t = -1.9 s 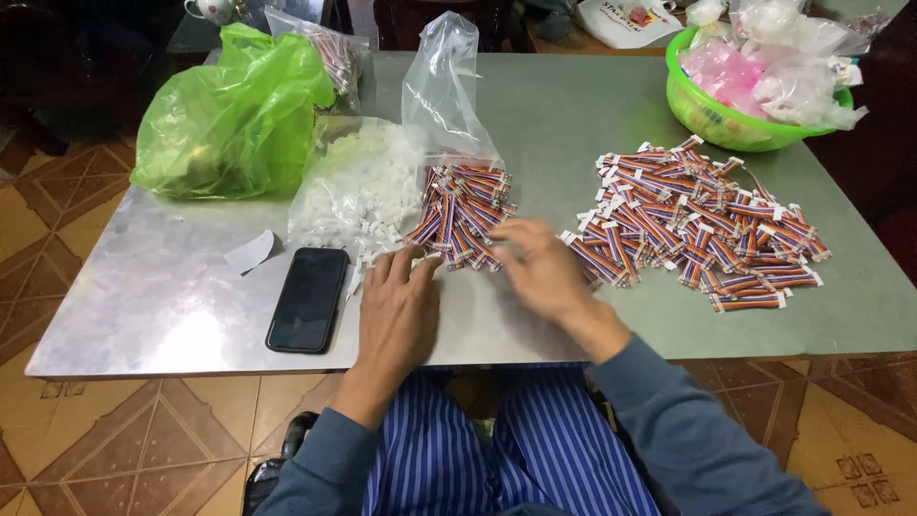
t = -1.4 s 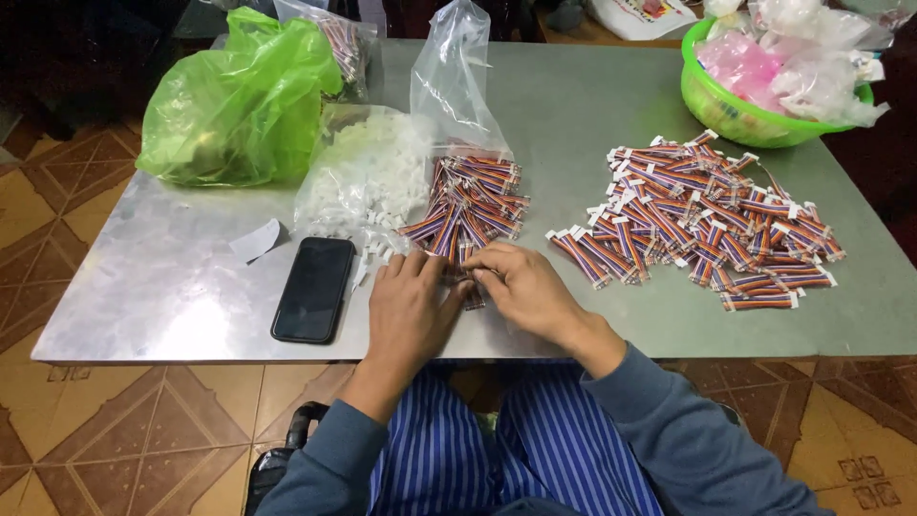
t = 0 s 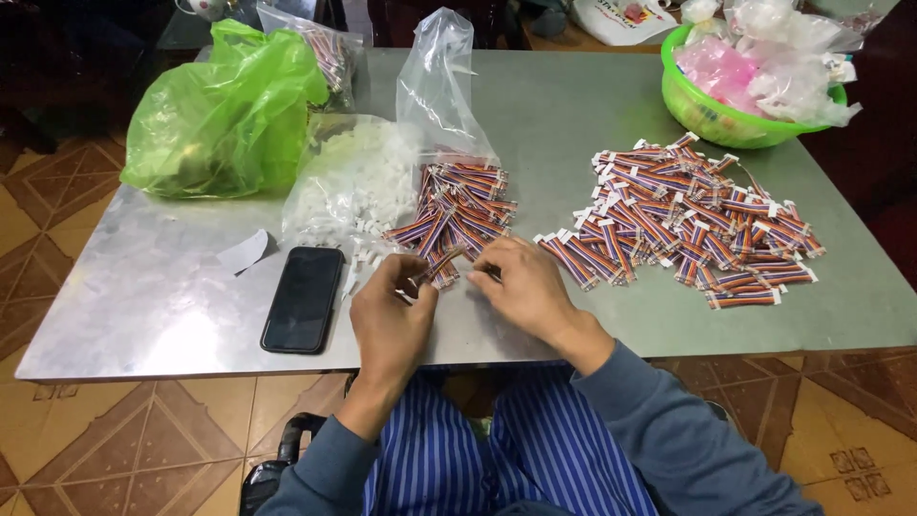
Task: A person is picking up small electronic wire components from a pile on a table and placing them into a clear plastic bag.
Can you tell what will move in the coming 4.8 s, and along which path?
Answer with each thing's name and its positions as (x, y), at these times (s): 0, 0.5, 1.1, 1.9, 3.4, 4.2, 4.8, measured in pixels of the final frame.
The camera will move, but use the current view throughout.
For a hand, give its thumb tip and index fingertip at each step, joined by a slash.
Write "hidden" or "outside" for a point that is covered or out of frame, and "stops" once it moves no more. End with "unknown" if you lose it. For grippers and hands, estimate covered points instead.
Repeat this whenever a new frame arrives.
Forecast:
striped ribbon cable: (443, 264) (420, 272) (470, 272) (487, 328) (479, 279) stops
left hand: (426, 287)/(426, 266) (435, 283)/(410, 255) (476, 304)/(450, 266) (466, 292)/(463, 295) (414, 298)/(420, 292) (451, 278)/(450, 263) (452, 273)/(458, 256)
right hand: (474, 276)/(474, 273) (476, 260)/(479, 254) (458, 278)/(464, 275) (456, 318)/(465, 318) (465, 283)/(468, 286) (474, 278)/(474, 281) (473, 283)/(473, 288)

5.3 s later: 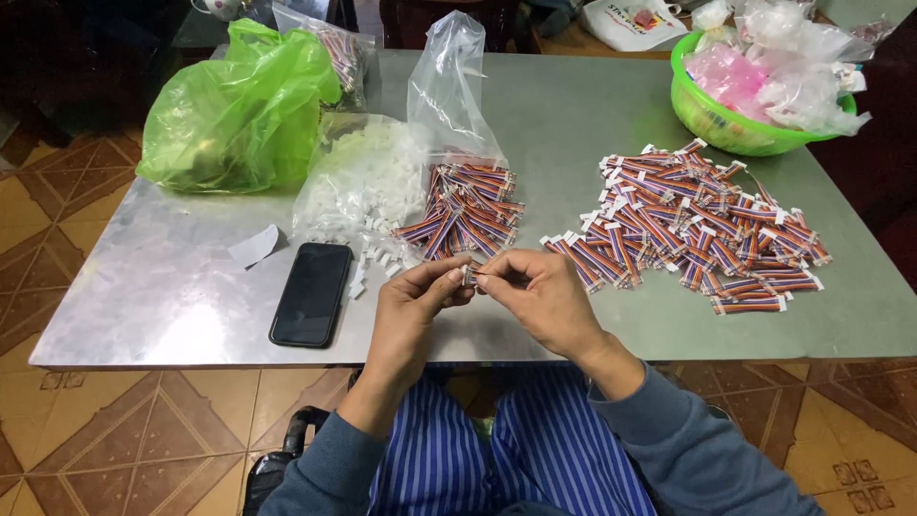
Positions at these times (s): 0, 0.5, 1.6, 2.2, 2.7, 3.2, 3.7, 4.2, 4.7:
striped ribbon cable: (484, 275) (490, 281) (483, 282) (481, 283) (489, 285) (481, 278) (477, 293) (471, 287) (473, 284)
left hand: (460, 273)/(463, 257) (467, 278)/(473, 261) (462, 285)/(468, 264) (460, 285)/(468, 265) (464, 285)/(470, 266) (453, 266)/(461, 261) (464, 265)/(469, 274) (462, 268)/(468, 284) (453, 265)/(461, 289)

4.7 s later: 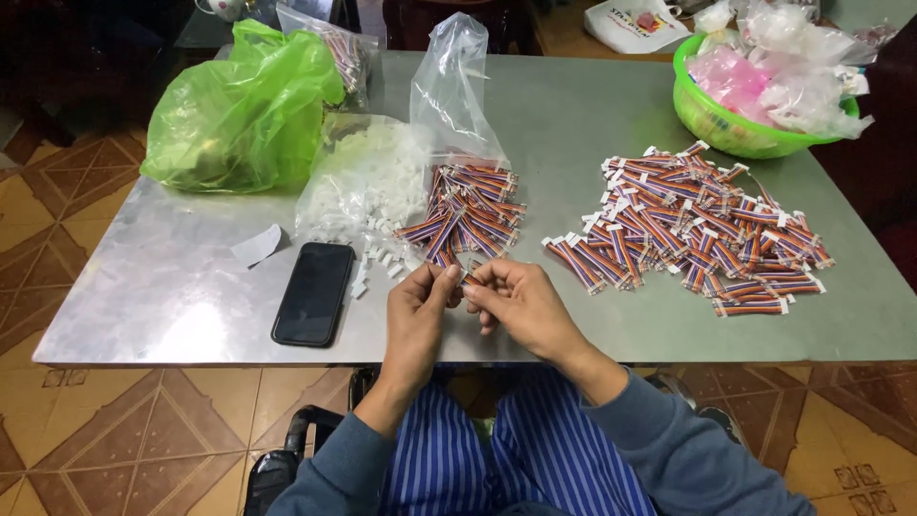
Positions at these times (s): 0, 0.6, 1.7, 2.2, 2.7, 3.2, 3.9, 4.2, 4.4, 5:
striped ribbon cable: (474, 285) (478, 286) (586, 243) stops
striped ribbon cable: hidden hidden (476, 286) (483, 266) (475, 261) (481, 278) (479, 312) (487, 322) (493, 326) (465, 290)
small white plastic connector: (464, 281) (465, 279) (564, 222) stops
left hand: (455, 266)/(462, 290) (452, 267)/(461, 290) (459, 294)/(456, 283) (487, 297)/(468, 269) (480, 288)/(452, 250) (487, 306)/(462, 259) (464, 272)/(465, 275) (476, 281)/(472, 283) (482, 287)/(475, 286) (457, 268)/(459, 275)
right hand: (467, 290)/(467, 292) (474, 286)/(468, 293) (496, 291)/(497, 287) (478, 265)/(478, 262) (466, 285)/(472, 281) (467, 274)/(477, 274) (451, 296)/(461, 301) (462, 303)/(471, 307) (467, 307)/(471, 309) (459, 287)/(459, 291)

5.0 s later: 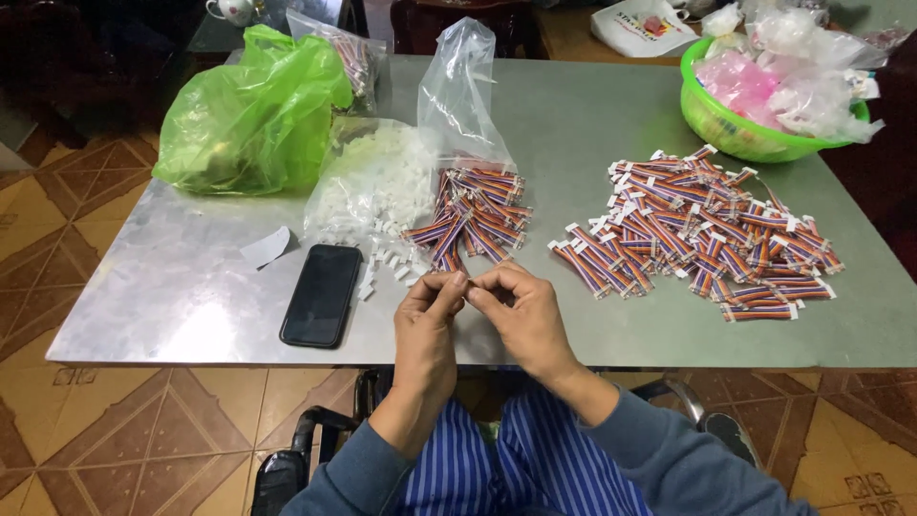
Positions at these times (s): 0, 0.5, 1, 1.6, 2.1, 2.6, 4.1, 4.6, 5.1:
striped ribbon cable: (473, 294) (497, 272) (496, 277) (492, 277) (495, 279) stops
small white plastic connector: hidden hidden (433, 261) (470, 270) (475, 276) stops
left hand: (465, 272)/(466, 279) (404, 272)/(402, 267) (438, 264)/(434, 254) (466, 272)/(467, 258) (471, 277)/(471, 260) (472, 277)/(473, 262) (479, 291)/(480, 268) stops
right hand: (467, 291)/(467, 295) (489, 272)/(490, 275) (486, 279)/(487, 281) (485, 278)/(484, 285) (491, 281)/(490, 290) (492, 279)/(488, 288) (491, 285)/(486, 279) (495, 283)/(493, 292) (493, 290)/(494, 295)

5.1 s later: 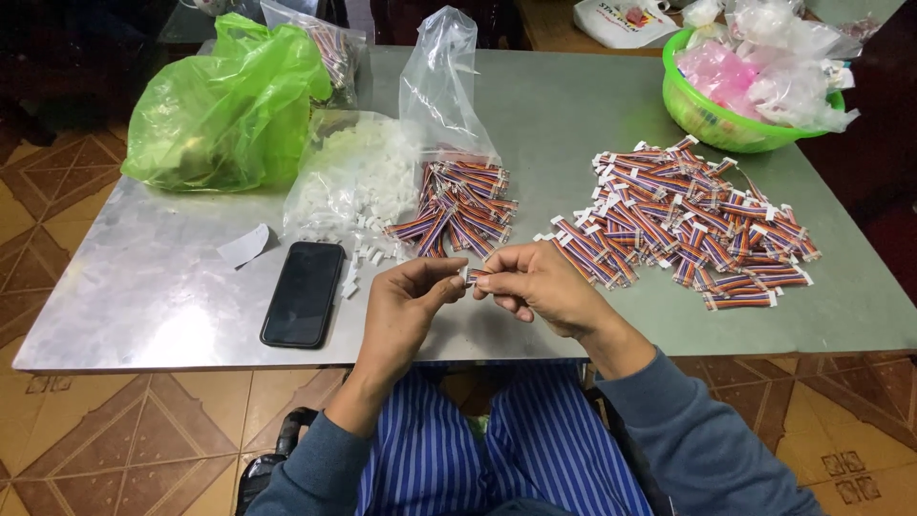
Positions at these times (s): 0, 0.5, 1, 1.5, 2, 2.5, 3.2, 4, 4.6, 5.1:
striped ribbon cable: (483, 280) (484, 279) (480, 279) (483, 281) (480, 278) (477, 275) (469, 285) (472, 282) (470, 283) (505, 279)
small white plastic connector: (464, 275) (463, 276) (464, 277) (462, 278) (462, 275) (460, 268) (460, 275) (458, 272) (457, 272) (480, 250)
left hand: (463, 281)/(466, 259) (461, 282)/(463, 262) (463, 282)/(466, 260) (462, 280)/(465, 260) (460, 281)/(462, 262) (453, 264)/(460, 253) (456, 266)/(464, 281) (450, 263)/(459, 282) (447, 264)/(458, 286) (460, 288)/(453, 256)
right hand: (481, 285)/(483, 290) (472, 289)/(477, 287) (478, 280)/(472, 278) (472, 294)/(476, 292) (478, 288)/(473, 286) (472, 281)/(473, 280) (470, 273)/(464, 283) (460, 286)/(462, 289) (462, 281)/(459, 287) (484, 259)/(485, 268)

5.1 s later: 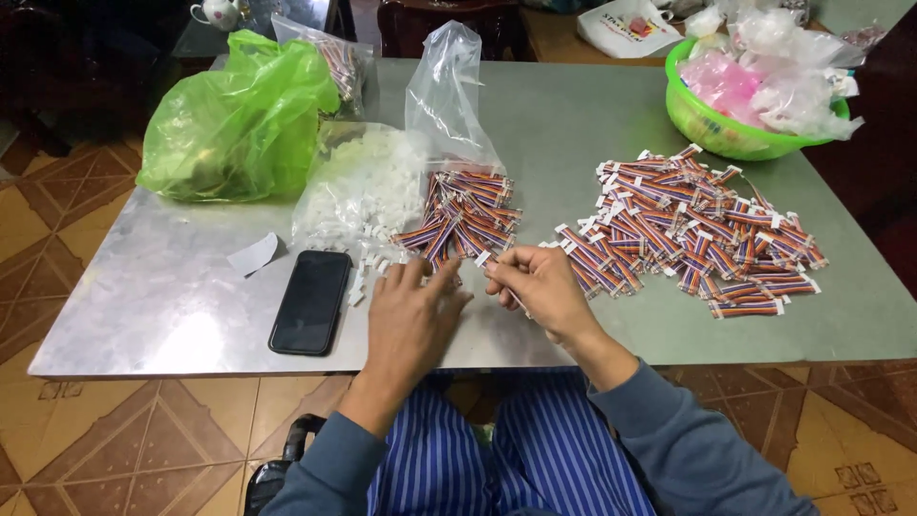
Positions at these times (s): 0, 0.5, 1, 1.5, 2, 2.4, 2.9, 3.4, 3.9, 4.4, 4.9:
striped ribbon cable: (507, 287) (499, 286) (565, 269) stops
striped ribbon cable: hidden hidden hidden (432, 257) (428, 258) (469, 261) (474, 266) (484, 282) (482, 315) (488, 322) (490, 320)
small white plastic connector: (483, 258) (476, 257) (543, 246) stops
left hand: (463, 295)/(457, 264) (437, 297)/(435, 291) (421, 294)/(422, 272) (393, 259)/(405, 245) (414, 275)/(402, 248) (469, 294)/(454, 266) (480, 298)/(452, 252) (489, 315)/(473, 265) (468, 278)/(468, 281) (476, 286)/(471, 286) (476, 282)/(471, 279)
right hand: (487, 267)/(489, 276) (481, 268)/(481, 271) (558, 240)/(565, 226) (460, 295)/(454, 271) (459, 289)/(460, 268) (456, 283)/(461, 289) (463, 284)/(468, 286) (475, 274)/(483, 279) (457, 303)/(469, 306) (467, 309)/(479, 312) (466, 308)/(480, 309)

